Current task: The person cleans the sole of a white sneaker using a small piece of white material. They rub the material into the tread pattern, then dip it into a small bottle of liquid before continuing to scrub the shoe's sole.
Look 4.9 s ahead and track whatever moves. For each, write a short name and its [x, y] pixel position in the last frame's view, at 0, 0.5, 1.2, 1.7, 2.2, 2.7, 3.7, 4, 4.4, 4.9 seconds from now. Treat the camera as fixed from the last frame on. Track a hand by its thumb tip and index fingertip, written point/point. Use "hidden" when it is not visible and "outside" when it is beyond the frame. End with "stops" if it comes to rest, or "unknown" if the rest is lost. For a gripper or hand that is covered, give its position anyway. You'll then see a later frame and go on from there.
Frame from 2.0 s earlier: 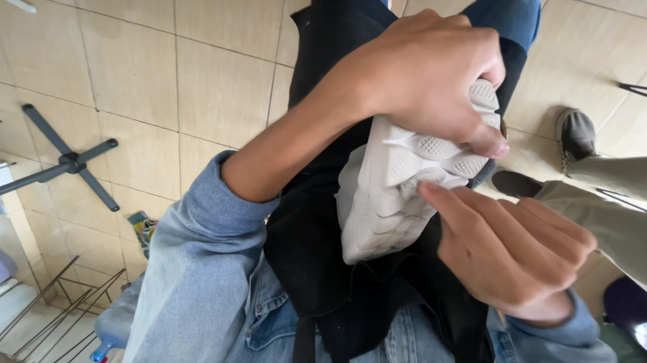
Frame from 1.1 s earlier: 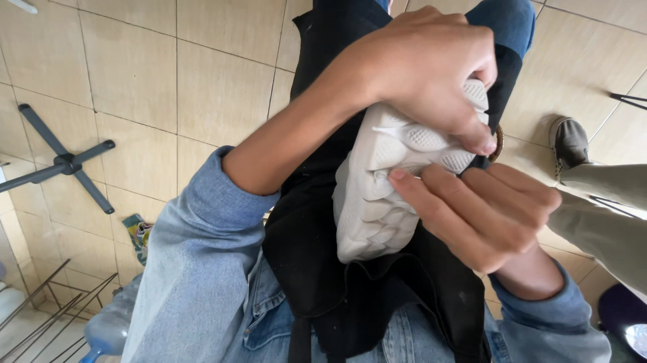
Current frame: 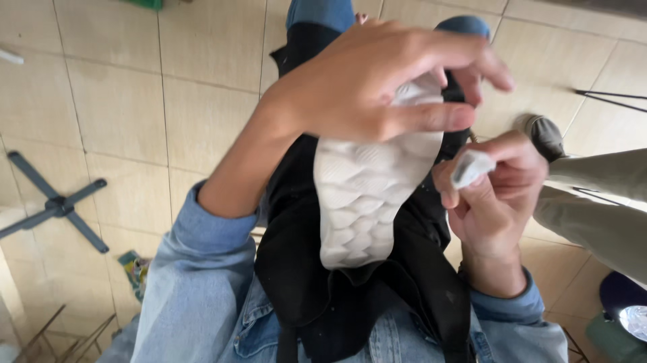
white sneaker: [372, 169] [395, 168] [401, 163] [394, 156] [395, 156] [386, 162] [381, 174] [388, 178] [393, 175] [398, 152]
small white cotton wad: [471, 167] [489, 134] [497, 112] [485, 92] [487, 101] [479, 123] [390, 190] [399, 182] [409, 182] [396, 177]
thin metal pick tool: hidden hidden [531, 114] [495, 107] hidden hidden hidden [476, 186] hidden hidden
left hand: [476, 119]/[503, 94] [508, 141]/[482, 131] [519, 124]/[501, 111] [491, 100]/[505, 76] [497, 95]/[504, 83] [489, 131]/[486, 118] [450, 165]/[401, 105] [456, 168]/[414, 112] [463, 159]/[432, 121] [408, 96]/[420, 77]
right hand: [475, 172]/[477, 167] [488, 141]/[483, 138] [477, 115]/[503, 117] [505, 117]/[507, 103] [494, 98]/[502, 102] [466, 120]/[493, 121] [405, 180]/[400, 185] [435, 163]/[414, 179] [444, 163]/[418, 177] [424, 169]/[407, 175]

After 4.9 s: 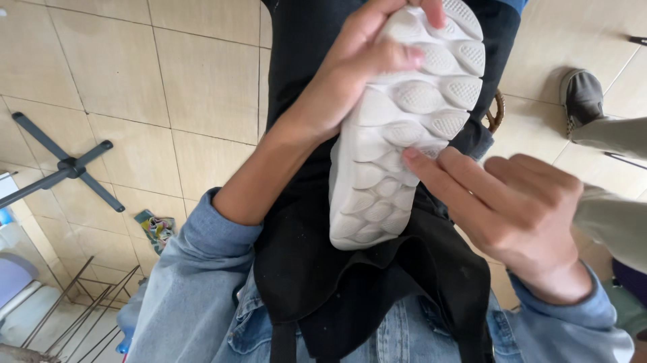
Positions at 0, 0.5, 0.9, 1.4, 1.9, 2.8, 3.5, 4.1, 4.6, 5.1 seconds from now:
white sneaker: [402, 129] [410, 144] [401, 151] [401, 163] [404, 164] [408, 160] [405, 162] [404, 163] [402, 160] [398, 157]
small white cotton wad: [401, 156] [466, 214] [443, 230] [385, 184] [425, 191] [404, 193] [407, 186] [393, 179] [459, 171] [386, 187]
left hand: [419, 56]/[437, 28] [405, 100]/[440, 49] [405, 110]/[410, 97] [403, 88]/[406, 92] [415, 103]/[415, 106] [407, 102]/[411, 104] [408, 91]/[408, 93] [414, 88]/[412, 93] [399, 87]/[403, 94] [403, 97]/[405, 101]
right hand: [436, 148]/[414, 155] [460, 217]/[468, 209] [439, 227]/[446, 228] [411, 184]/[400, 181] [495, 201]/[436, 182] [430, 183]/[420, 184] [423, 179]/[418, 183] [415, 184]/[406, 176] [504, 149]/[477, 165] [410, 187]/[401, 181]

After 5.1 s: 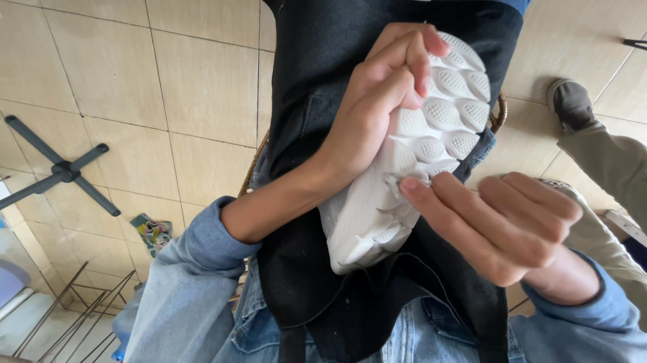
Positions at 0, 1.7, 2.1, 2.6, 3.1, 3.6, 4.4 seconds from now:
white sneaker: [409, 156] [383, 149] [398, 159] [408, 163] [408, 158] [428, 154] [456, 169]
small white cotton wad: [398, 187] [466, 192] [461, 195] [435, 187] [467, 204] [589, 171] [601, 93]
left hand: [415, 96]/[417, 100] [487, 89]/[426, 44] [507, 146]/[467, 65] [514, 136]/[438, 113] [508, 132]/[439, 89] [568, 158]/[626, 64] outside
right hand: [423, 186]/[413, 181] [468, 211]/[463, 184] [482, 185]/[476, 191] [485, 200]/[449, 191] [520, 195]/[487, 211] [598, 157]/[589, 167] [556, 119]/[565, 94]

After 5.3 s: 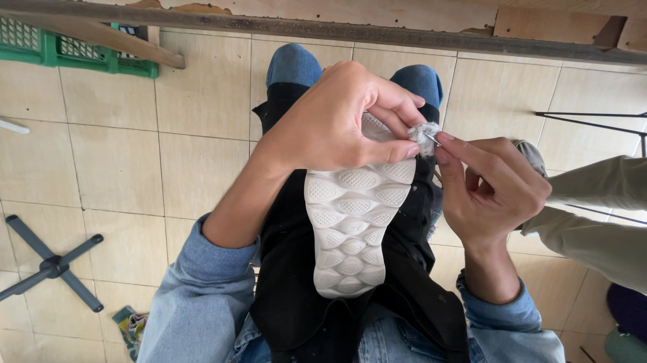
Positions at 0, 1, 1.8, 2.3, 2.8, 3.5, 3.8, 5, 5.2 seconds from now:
white sneaker: [356, 197] [359, 195] [356, 196] [358, 211] [362, 216] [303, 192] [346, 218] [372, 205] [369, 207]
small white cotton wad: [425, 137] [442, 149] [454, 143] [373, 206] [383, 215] [418, 199] [477, 164] [408, 235] [409, 266]
left hand: [419, 153]/[421, 131] [440, 163]/[429, 140] [442, 168]/[427, 127] [405, 195]/[385, 152] [406, 199]/[396, 150] [333, 146]/[272, 119] [314, 187]/[292, 195] [362, 137]/[378, 106] [356, 144]/[372, 115]
right hand: [438, 140]/[445, 139] [440, 154]/[458, 151] [472, 142]/[467, 145] [417, 200]/[383, 210] [403, 210]/[398, 219] [421, 200]/[423, 197] [468, 175]/[465, 177] [422, 233]/[420, 230] [441, 261]/[426, 264]

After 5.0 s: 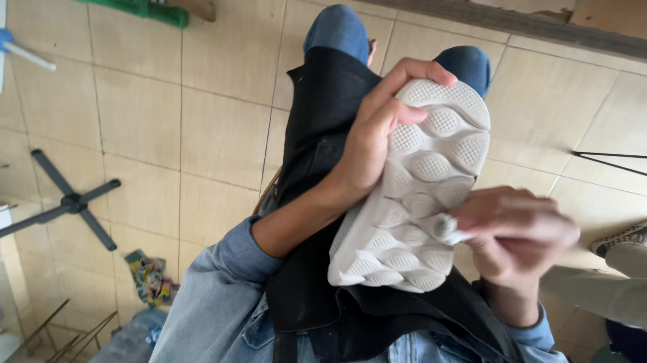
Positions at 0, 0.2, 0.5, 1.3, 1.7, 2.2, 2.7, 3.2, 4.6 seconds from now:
small white cotton wad: [448, 229] [443, 262] [408, 258] [455, 270] [394, 255] [430, 254] [471, 264] [428, 249] [445, 246]
thin metal pick tool: hidden hidden hidden hidden [469, 266] [514, 266] [482, 262] [454, 259] [525, 267]
left hand: [420, 115]/[447, 82] [414, 122]/[439, 91] [432, 131]/[457, 100] [420, 135]/[442, 104] [422, 138]/[443, 110] [432, 153]/[454, 123] [408, 137]/[430, 102] [401, 144]/[420, 116] [417, 135]/[436, 110]
right hand: [466, 230]/[462, 226] [478, 262]/[465, 263] [441, 307]/[422, 256] [510, 280]/[475, 261] [421, 255]/[412, 247] [484, 271]/[446, 251] [522, 289]/[487, 255] [452, 249]/[447, 251] [489, 262]/[459, 241]

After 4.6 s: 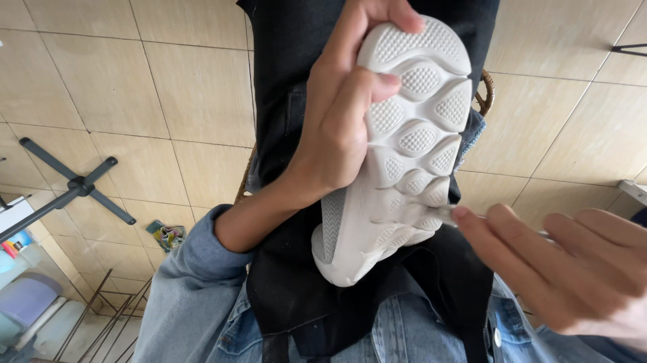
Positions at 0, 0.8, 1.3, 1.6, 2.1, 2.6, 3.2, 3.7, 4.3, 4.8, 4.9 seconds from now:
white sneaker: [399, 156] [393, 135] [421, 144] [404, 148] [398, 169] [395, 192] [372, 244] [384, 248] [385, 198] [340, 134] [341, 137]
small white cotton wad: [443, 214] [462, 209] [429, 210] [420, 204] [391, 226] [387, 230] [465, 219] [451, 236] [412, 256] [384, 183] [376, 197]
left hand: [387, 81]/[414, 36] [367, 49]/[385, 16] [430, 58]/outside [410, 61]/[447, 4] [407, 53]/outside [425, 55]/[448, 6] [530, 66]/outside [573, 76]/outside [521, 68]/[507, 26] [384, 37]/outside [374, 41]/[412, 9]
right hand: [498, 231]/[460, 206] [478, 204]/[481, 202] [482, 204]/[449, 218] [472, 244]/[439, 202] [426, 222]/[407, 217] [423, 228]/[403, 221] [535, 215]/[477, 215] [536, 199]/[449, 226] [451, 214]/[413, 244] [412, 178]/[403, 175] [408, 185]/[393, 195]

